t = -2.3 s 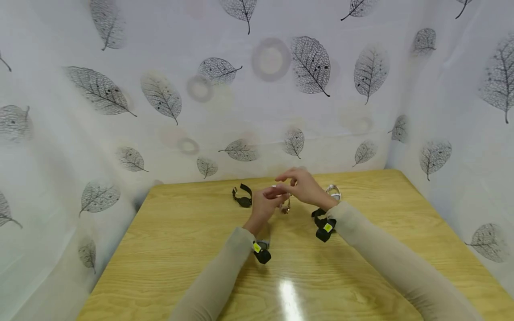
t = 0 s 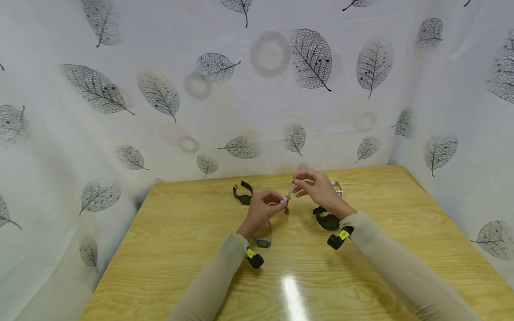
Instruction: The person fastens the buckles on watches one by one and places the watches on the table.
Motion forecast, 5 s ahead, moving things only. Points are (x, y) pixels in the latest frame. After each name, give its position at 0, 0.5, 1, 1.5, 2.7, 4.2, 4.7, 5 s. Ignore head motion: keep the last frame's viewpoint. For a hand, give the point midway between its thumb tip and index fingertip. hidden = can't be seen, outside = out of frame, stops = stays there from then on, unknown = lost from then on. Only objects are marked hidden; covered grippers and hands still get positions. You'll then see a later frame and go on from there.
right hand: (293, 181) (293, 182) (295, 183) (294, 187) (293, 189) (291, 189) (289, 197) (286, 199)

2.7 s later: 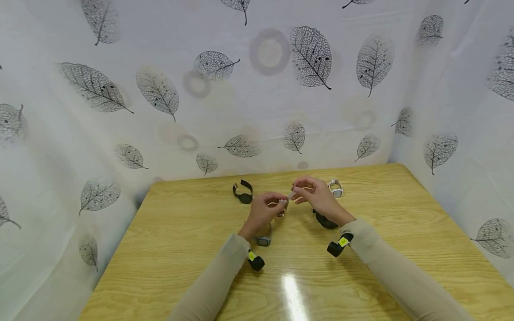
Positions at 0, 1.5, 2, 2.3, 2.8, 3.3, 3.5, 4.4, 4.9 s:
left hand: (286, 201) (280, 194) (278, 196) (279, 196) (278, 196) (279, 196) (280, 196) (279, 195) (276, 189)
right hand: (293, 188) (291, 188) (289, 196) (285, 197) (285, 196) (284, 196) (283, 198) (283, 199) (284, 194)

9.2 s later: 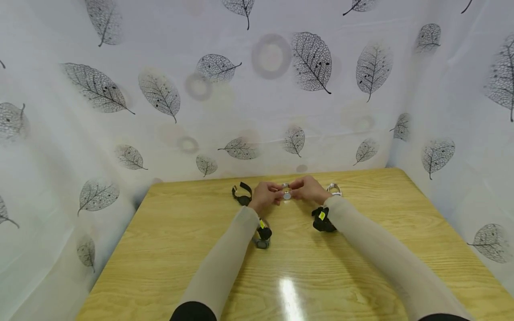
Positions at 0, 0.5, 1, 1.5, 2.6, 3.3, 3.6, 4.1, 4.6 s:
left hand: (284, 192) (284, 192) (284, 191) (280, 187) (257, 190) (240, 207) (239, 214) (249, 224) (252, 229)
right hand: (289, 190) (290, 189) (290, 188) (289, 186) (277, 194) (272, 213) (270, 218) (265, 225) (264, 226)

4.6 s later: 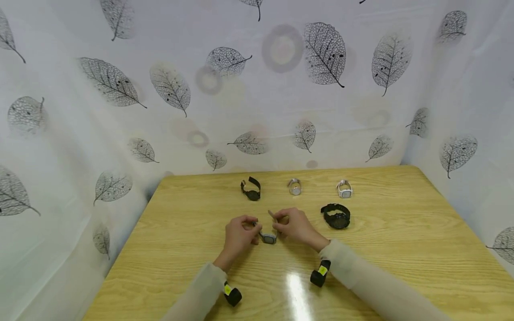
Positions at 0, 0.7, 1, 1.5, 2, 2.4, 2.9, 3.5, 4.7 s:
gray-strap watch: (268, 237) (269, 237) (269, 237) (268, 233) (269, 230) (270, 224) (271, 219) stops
left hand: (260, 224) (260, 224) (260, 224) (258, 220) (257, 212) (258, 206) (259, 200) (255, 195) (264, 197)
right hand: (272, 222) (272, 222) (273, 222) (273, 216) (274, 211) (276, 201) (275, 194) (276, 195) (274, 199)

